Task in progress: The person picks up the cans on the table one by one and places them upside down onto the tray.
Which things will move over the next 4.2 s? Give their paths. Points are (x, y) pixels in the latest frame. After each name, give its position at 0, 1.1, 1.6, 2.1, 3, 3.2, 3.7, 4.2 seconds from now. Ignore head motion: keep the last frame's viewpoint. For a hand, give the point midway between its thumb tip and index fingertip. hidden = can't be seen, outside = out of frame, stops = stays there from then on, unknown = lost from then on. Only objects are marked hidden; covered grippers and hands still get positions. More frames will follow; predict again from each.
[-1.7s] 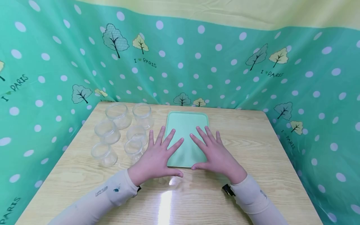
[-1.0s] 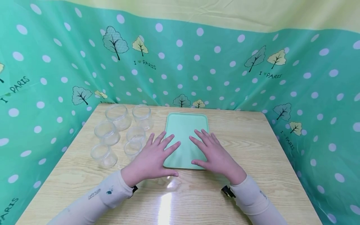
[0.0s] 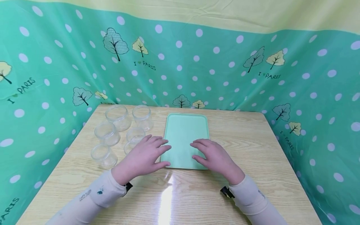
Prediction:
tall clear plastic can: (130, 150) (130, 150) (130, 150) (137, 155) (138, 155) (138, 154) (139, 153) (142, 148)
left hand: (167, 157) (139, 150) (136, 153) (134, 155) (133, 156) (132, 155) (131, 153) (137, 146)

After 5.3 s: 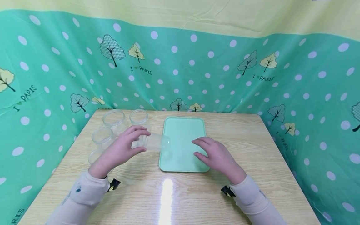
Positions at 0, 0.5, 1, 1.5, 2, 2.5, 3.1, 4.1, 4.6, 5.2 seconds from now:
tall clear plastic can: (153, 142) (159, 140) (163, 140) (166, 140) (167, 140) (172, 142) (175, 143) (179, 143) stops
left hand: (145, 143) (149, 142) (152, 143) (153, 144) (154, 144) (158, 145) (160, 146) (163, 147) stops

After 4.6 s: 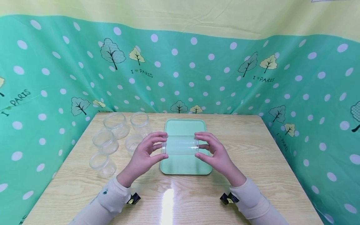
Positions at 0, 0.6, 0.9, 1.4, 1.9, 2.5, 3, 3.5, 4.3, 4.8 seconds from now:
tall clear plastic can: (181, 145) (181, 145) (181, 145) (181, 146) (181, 145) (182, 139) (190, 127) (190, 119) (192, 116) (193, 117)
left hand: (165, 150) (165, 150) (165, 150) (165, 151) (164, 150) (162, 147) (162, 149) (167, 156) (172, 164) (173, 168)
right hand: (194, 147) (194, 147) (194, 147) (194, 148) (194, 147) (195, 140) (201, 127) (197, 118) (195, 113) (194, 112)

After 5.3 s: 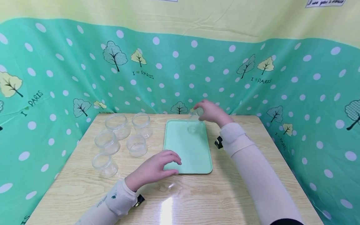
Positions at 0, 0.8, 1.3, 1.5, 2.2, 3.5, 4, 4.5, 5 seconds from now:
right hand: (195, 114) (194, 117) (195, 116) (193, 116) (191, 116) (190, 114) (190, 115) (189, 118) (190, 123)

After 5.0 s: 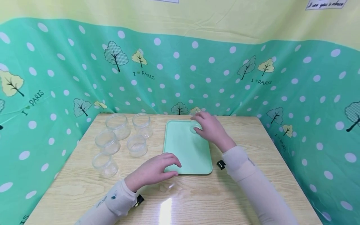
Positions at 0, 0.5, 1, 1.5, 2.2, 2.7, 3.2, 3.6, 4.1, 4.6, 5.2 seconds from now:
left hand: (177, 173) (178, 173) (178, 174) (178, 174) (178, 173) (175, 171) (167, 169) (161, 165) (146, 160) (126, 158) (111, 156)
right hand: (190, 124) (190, 130) (191, 138) (190, 149) (188, 152) (186, 154) (186, 154) (185, 158) (186, 161) stops

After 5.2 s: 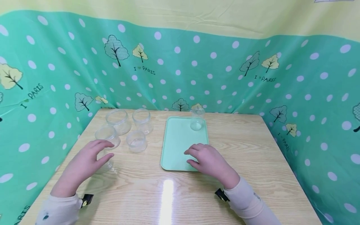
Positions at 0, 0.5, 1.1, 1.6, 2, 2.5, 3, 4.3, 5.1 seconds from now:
tall clear plastic can: (106, 161) (106, 161) (101, 160) (102, 160) (103, 159) (108, 154) (112, 152) (139, 142) (152, 135)
left hand: (110, 152) (103, 154) (102, 156) (102, 157) (102, 155) (105, 150) (108, 149) (134, 142) (144, 138)
right hand: (184, 159) (184, 160) (184, 161) (184, 161) (185, 161) (185, 161) (186, 160) (187, 156) (189, 150)

